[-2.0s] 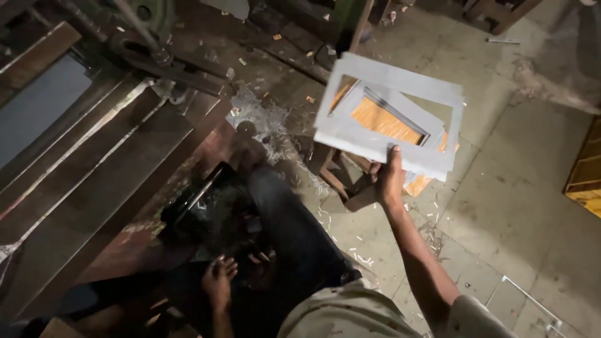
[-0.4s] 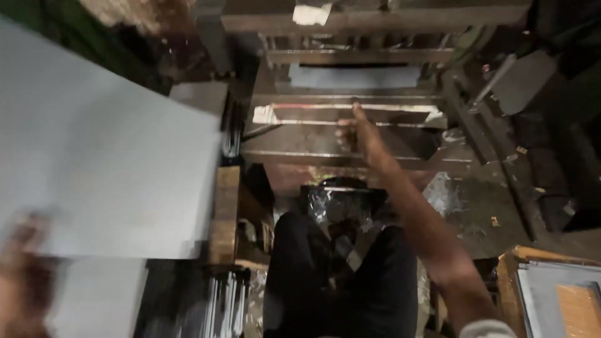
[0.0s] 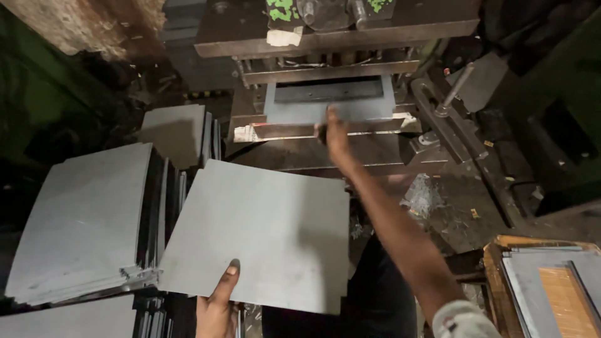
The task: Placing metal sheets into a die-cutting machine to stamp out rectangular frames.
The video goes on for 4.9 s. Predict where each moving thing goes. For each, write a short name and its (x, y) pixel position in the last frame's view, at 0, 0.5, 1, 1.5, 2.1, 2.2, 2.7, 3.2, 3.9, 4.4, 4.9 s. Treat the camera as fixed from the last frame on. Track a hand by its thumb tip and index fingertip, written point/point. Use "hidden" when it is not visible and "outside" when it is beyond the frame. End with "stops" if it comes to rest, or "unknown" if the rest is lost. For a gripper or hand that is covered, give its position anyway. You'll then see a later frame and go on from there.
grey metal sheet: (329, 92) (336, 103) (343, 147) (424, 248) (401, 253) (396, 251) (428, 272) outside (575, 292) stops
grey metal sheet: (258, 237) (249, 244) (254, 240) (316, 118) (316, 90) (315, 86) (332, 81) (332, 81) (332, 81) (330, 84) (342, 132)
grey metal sheet: (83, 222) (83, 222) (83, 222) (83, 222) (83, 222) (83, 222) (83, 222) (83, 222) (83, 222) (90, 230) (116, 196)
left hand: (235, 268)/(222, 255) (233, 278)/(219, 266) (242, 266)/(232, 257) (306, 140)/(299, 142) (296, 104)/(300, 111) (295, 99)/(298, 107) (330, 131)/(332, 138) (320, 255)/(321, 252) (171, 176)/(121, 163) (129, 224)/(116, 211) (61, 267)/(57, 255)
right hand: (333, 109)/(317, 128) (341, 133)/(329, 147) (353, 184)/(340, 183) (437, 303)/(419, 302) (412, 308)/(405, 308) (405, 304)/(397, 307) (433, 318)/(414, 324) outside/(564, 337) (361, 140)/(347, 160) (335, 89)/(318, 109) (352, 173)/(344, 179)

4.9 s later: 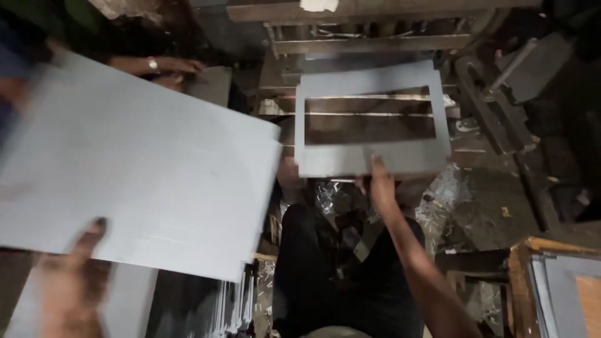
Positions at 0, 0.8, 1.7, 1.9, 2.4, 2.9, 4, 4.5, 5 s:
grey metal sheet: (369, 119) (415, 249) (364, 260) (381, 266) (456, 279) (591, 322) stops
grey metal sheet: (141, 169) (342, 83) (349, 71) (349, 68) (352, 55) (352, 55) (352, 55) (345, 67) (415, 228)
left hand: (89, 233)/(86, 221) (325, 99)/(317, 112) (332, 78)/(325, 91) (332, 75)/(336, 88) (349, 162)/(353, 162) (327, 229)/(330, 226) (333, 239)/(332, 235) stops
right hand: (375, 164)/(366, 170) (418, 290)/(415, 297) (387, 319)/(396, 309) (395, 318)/(395, 303) (471, 328)/(446, 325) (548, 315)/(514, 303) (368, 101)/(360, 113) (352, 90)/(337, 105) (425, 271)/(409, 273)

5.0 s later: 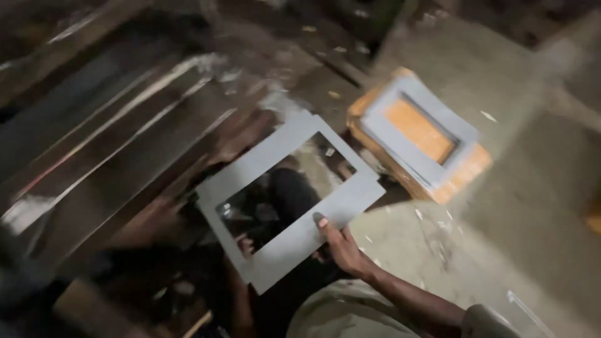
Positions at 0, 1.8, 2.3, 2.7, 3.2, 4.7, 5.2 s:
grey metal sheet: (286, 197) (422, 148) stops
grey metal sheet: hidden outside (118, 169) (92, 119) (85, 110) (78, 117) (84, 113)
left hand: (251, 244)/(251, 240) outside (116, 221)/(103, 223) (71, 148)/(87, 143) (75, 132)/(102, 134) outside outside
right hand: (322, 216)/(315, 225) (193, 161)/(197, 176) (281, 211)/(274, 215) (289, 225)/(288, 228) (291, 238)/(292, 238) (202, 177)/(205, 194) (108, 106)/(119, 143)

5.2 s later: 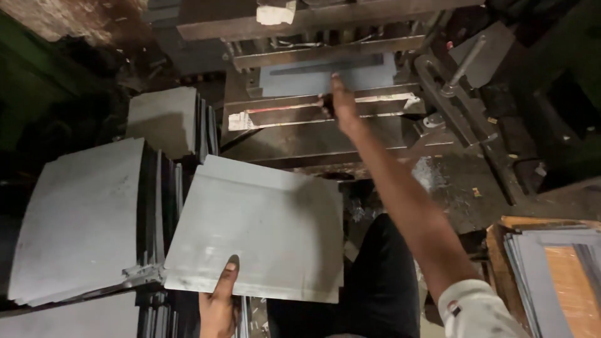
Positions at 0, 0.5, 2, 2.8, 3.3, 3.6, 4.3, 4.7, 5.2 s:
grey metal sheet: (327, 69) (355, 160) (466, 253) outside stops
grey metal sheet: (258, 230) (258, 200) (338, 74) (338, 74) (338, 74) (338, 74) (345, 87) (377, 162) (458, 245)
grey metal sheet: (80, 219) (80, 219) (80, 219) (80, 219) (114, 231) outside (287, 246) (279, 224) (329, 100)
left hand: (233, 266)/(228, 256) (246, 229)/(229, 224) (325, 119)/(329, 118) (226, 198)/(219, 195) (178, 223)/(145, 202) (37, 275)/(42, 261) (260, 278)/(258, 269) (266, 255)/(266, 253) (309, 125)/(309, 125)
right hand: (338, 75)/(322, 100) (384, 202)/(374, 202) (449, 301)/(427, 307) (445, 253)/(423, 260) (385, 247)/(373, 258) (371, 197)/(363, 207) (344, 94)/(329, 116) (393, 202)/(379, 209) (468, 298)/(441, 298)

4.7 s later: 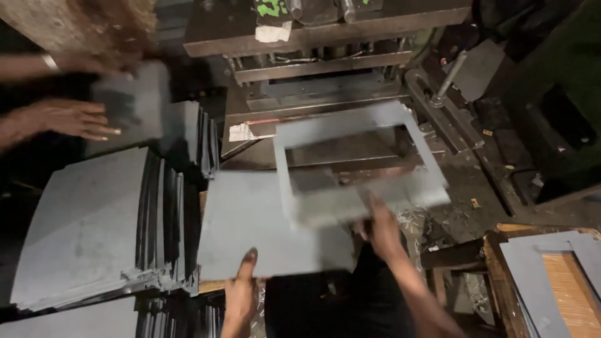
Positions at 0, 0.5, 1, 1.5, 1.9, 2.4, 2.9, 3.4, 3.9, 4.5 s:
grey metal sheet: (355, 161) (432, 236) (407, 240) (406, 249) (412, 250) (418, 259) outside outside (595, 292) (595, 292)
grey metal sheet: (268, 223) (315, 107) (315, 93) (318, 94) (312, 84) (316, 78) (316, 78) (316, 78) (316, 78) (331, 83)
left hand: (254, 253)/(256, 253) (296, 130)/(297, 131) (292, 110)/(300, 118) (297, 112)/(300, 117) (293, 94)/(295, 104) (298, 97)/(305, 109) (325, 225)/(324, 222) (311, 259)/(314, 255) (318, 259)/(321, 257) (332, 263)/(332, 259)
right hand: (376, 202)/(363, 210) (445, 291)/(422, 293) (420, 289)/(409, 288) (415, 291)/(408, 288) (416, 293)/(402, 301) (420, 298)/(406, 303) (566, 331)/(532, 320) (501, 285)/(545, 289) (487, 258)/(530, 255) (344, 79)/(325, 103)

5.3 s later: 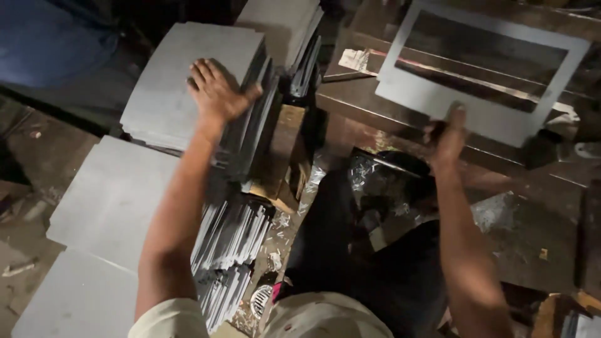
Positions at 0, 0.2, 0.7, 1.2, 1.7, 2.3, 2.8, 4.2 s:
grey metal sheet: (481, 64) (475, 68) (437, 181) (459, 266) (461, 268) (451, 272) (476, 289) outside
grey metal sheet: (193, 84) (191, 91) (129, 61) (435, 98) (473, 47) (476, 43) (475, 35) (475, 35)
left hand: (257, 80)/(207, 54) (253, 110)/(211, 80) (106, 88)/(107, 111) (401, 122)/(387, 116) (447, 60)/(446, 69) (455, 51)/(448, 62) (470, 73)/(469, 82) (371, 226)/(370, 221)
right hand: (467, 106)/(443, 111) (458, 111)/(432, 119) (421, 229)/(424, 225) (438, 297)/(433, 293) (427, 315)/(442, 306) (433, 309)/(425, 307) (462, 327)/(439, 319) (505, 259)/(513, 265)

